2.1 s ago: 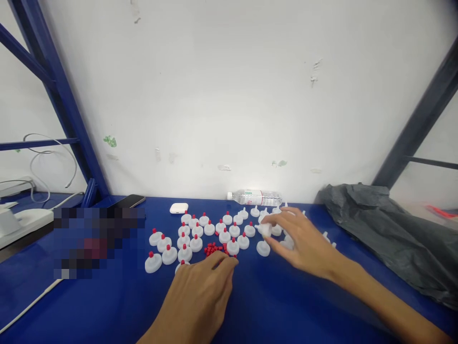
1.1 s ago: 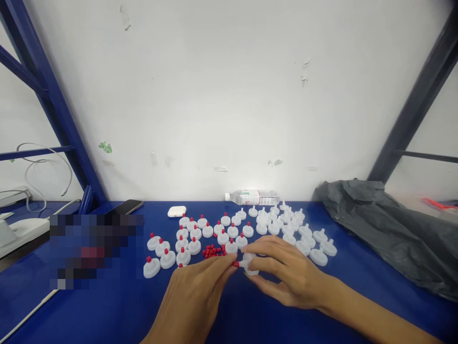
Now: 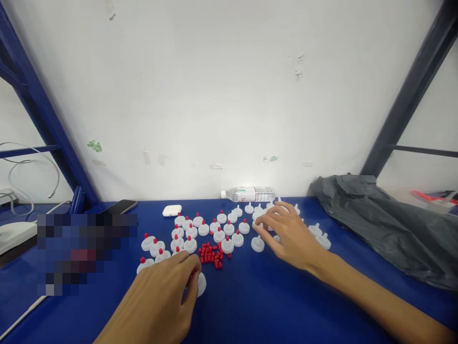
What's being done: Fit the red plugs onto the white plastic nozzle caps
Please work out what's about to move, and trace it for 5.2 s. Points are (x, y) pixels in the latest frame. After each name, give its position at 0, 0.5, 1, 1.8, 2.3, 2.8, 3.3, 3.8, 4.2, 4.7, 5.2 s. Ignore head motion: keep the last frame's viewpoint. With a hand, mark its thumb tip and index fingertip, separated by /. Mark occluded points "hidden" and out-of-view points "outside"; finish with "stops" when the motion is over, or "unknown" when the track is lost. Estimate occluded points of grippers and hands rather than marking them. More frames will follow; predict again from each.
white nozzle cap: (200, 283) (193, 275) (187, 268) stops
white nozzle cap: (258, 244) (253, 247) (246, 256) (241, 271) (240, 284) (243, 261) (243, 261) (244, 268) (246, 274) (249, 261) (250, 267)
small red plug: hidden hidden hidden hidden hidden hidden (228, 255) (234, 263) stops
left hand: (193, 266)/(197, 282) (198, 274)/(212, 266) (203, 272)/(215, 265) (197, 274)/(209, 271) (194, 275)/(209, 270) (194, 274)/(207, 269) (218, 264)/(227, 259) (219, 269)/(238, 266) (224, 270)/(237, 271) (216, 263)/(234, 252) (230, 268)/(236, 264)
right hand: (258, 229)/(256, 230) (248, 252)/(250, 243) (245, 263)/(241, 252) (243, 280)/(233, 268) (240, 305)/(237, 288) (244, 277)/(238, 262) (244, 273)/(232, 256) (243, 279)/(232, 252) (245, 287)/(235, 261) (249, 275)/(245, 261) (249, 284)/(250, 272)

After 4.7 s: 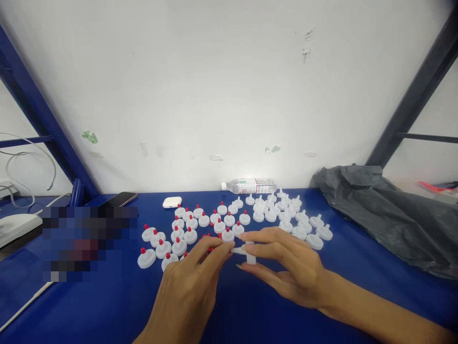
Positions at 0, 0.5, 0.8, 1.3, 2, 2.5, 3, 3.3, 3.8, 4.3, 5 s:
white nozzle cap: (249, 252) (250, 258) (252, 268) (256, 230) (238, 189) (223, 201) stops
white nozzle cap: (238, 204) (238, 204) (238, 204) (238, 204) (238, 204) (238, 204) (238, 203) (240, 198) (239, 182) (233, 246) (236, 253)
small red plug: (234, 254) (234, 255) (237, 267) (247, 234) (230, 185) (223, 195) stops
small red plug: hidden hidden hidden hidden hidden hidden hidden hidden hidden (215, 244) (221, 252)
left hand: (216, 253)/(234, 243) (229, 259)/(236, 254) (225, 265)/(235, 280) (196, 260)/(204, 248) (194, 262)/(204, 252) (191, 266)/(202, 252) (196, 261)/(201, 259) (199, 262)/(204, 252) (196, 253)/(202, 253) (204, 249)/(221, 247) (200, 256)/(222, 254)
right hand: (249, 266)/(245, 252) (249, 275)/(250, 263) (250, 286)/(251, 269) (253, 234)/(247, 233) (229, 190)/(231, 188) (235, 196)/(237, 196) (237, 210)/(237, 202) (238, 202)/(238, 199) (238, 186)/(238, 181) (239, 255)/(233, 250) (240, 264)/(233, 255)

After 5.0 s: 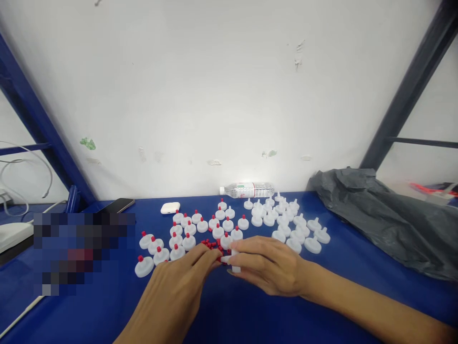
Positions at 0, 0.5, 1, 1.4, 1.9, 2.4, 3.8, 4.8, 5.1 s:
white nozzle cap: (235, 260) (237, 265) (248, 221) (261, 209) (242, 211) stops
white nozzle cap: hidden hidden hidden hidden hidden (266, 209) (235, 254) (258, 209) (252, 217)
small red plug: (220, 259) (224, 266) (236, 222) (253, 207) (245, 205) (240, 206) stops
small red plug: hidden hidden hidden hidden hidden hidden (223, 255) (249, 206) (249, 210)
left hand: (198, 263)/(220, 261) (199, 276)/(222, 279) (211, 261)/(217, 245) (200, 271)/(216, 254) (202, 272)/(216, 266) (204, 266)/(210, 273) (220, 258)/(221, 258) (213, 275)/(223, 255) (212, 277)/(225, 259)
right hand: (239, 271)/(231, 261) (245, 274)/(236, 270) (250, 230)/(237, 221) (255, 209)/(252, 207) (248, 210)/(244, 210) (259, 208)/(258, 208) (235, 272)/(241, 266) (254, 212)/(249, 206) (246, 219)/(245, 214)

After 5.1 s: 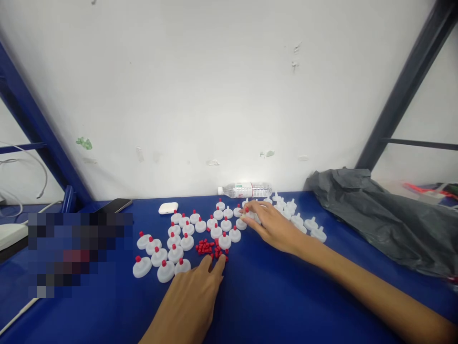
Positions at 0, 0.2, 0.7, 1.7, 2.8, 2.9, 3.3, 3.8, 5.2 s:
white nozzle cap: (256, 220) (256, 219) (257, 218) (242, 233) (231, 254) (234, 257) (233, 263) hidden hidden
small red plug: hidden hidden hidden (218, 252) (218, 253) (219, 255) (221, 265) hidden hidden
left hand: (210, 276)/(223, 258) (210, 275)/(223, 260) (210, 274)/(217, 275) (209, 255)/(217, 253) (206, 257)/(217, 259) (205, 262)/(219, 266) (210, 269)/(216, 291) (211, 263)/(219, 271) (207, 270)/(222, 253)
right hand: (244, 219)/(243, 214) (245, 220)/(244, 215) (243, 216)/(239, 212) (239, 242)/(236, 229) (232, 267)/(225, 253) (234, 269)/(227, 255) (234, 276)/(230, 267) (234, 262)/(221, 255) (257, 209)/(254, 208)

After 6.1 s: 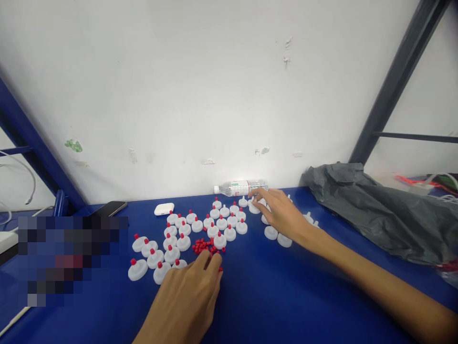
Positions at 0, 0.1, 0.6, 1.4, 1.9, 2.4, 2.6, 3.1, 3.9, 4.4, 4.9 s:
white nozzle cap: (255, 206) (251, 207) (231, 256) (230, 255) (233, 256) (232, 259) (232, 259) (221, 262) (194, 276) (195, 269) hidden
small red plug: (220, 269) (219, 262) (222, 261) (219, 259) hidden hidden hidden hidden hidden (192, 265) hidden
left hand: (210, 269)/(216, 273) (210, 264)/(214, 266) (210, 263)/(217, 259) (205, 263)/(215, 262) (205, 267)/(225, 257) (191, 270)/(214, 259) (189, 281)/(212, 272) (195, 260)/(210, 260) (175, 270)/(200, 273) (190, 291)/(201, 289) (194, 286)/(205, 293)
right hand: (256, 203)/(249, 199) (254, 205)/(245, 196) (228, 261)/(214, 245) (228, 271)/(216, 248) (229, 271)/(218, 247) (230, 270)/(217, 252) (231, 272)/(217, 265) (223, 284)/(215, 254) (246, 224)/(235, 218) (260, 207)/(269, 215) (257, 210)/(254, 212)

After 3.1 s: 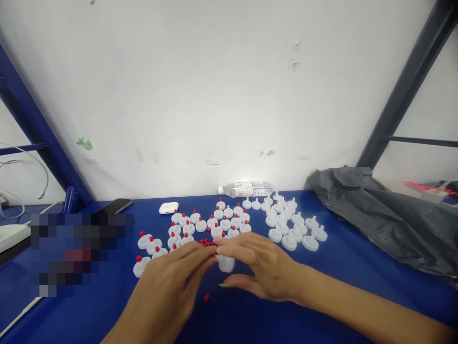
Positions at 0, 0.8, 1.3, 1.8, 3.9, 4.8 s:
white nozzle cap: (225, 262) (197, 275) (198, 268) hidden hidden hidden
white nozzle cap: hidden hidden (269, 218) (268, 212) (236, 272) (232, 264)
small red plug: (207, 297) (207, 297) hidden hidden (223, 279) (221, 267)
left hand: (200, 259)/(214, 259) (179, 269)/(203, 272) (194, 290)/(204, 288) (197, 285)/(208, 292) (203, 277)/(215, 297) (206, 272)/(220, 269)
right hand: (228, 284)/(221, 254) (250, 225)/(240, 219) (265, 209)/(273, 217) (261, 211)/(258, 214) (239, 282)/(221, 258) (234, 273)/(216, 259)

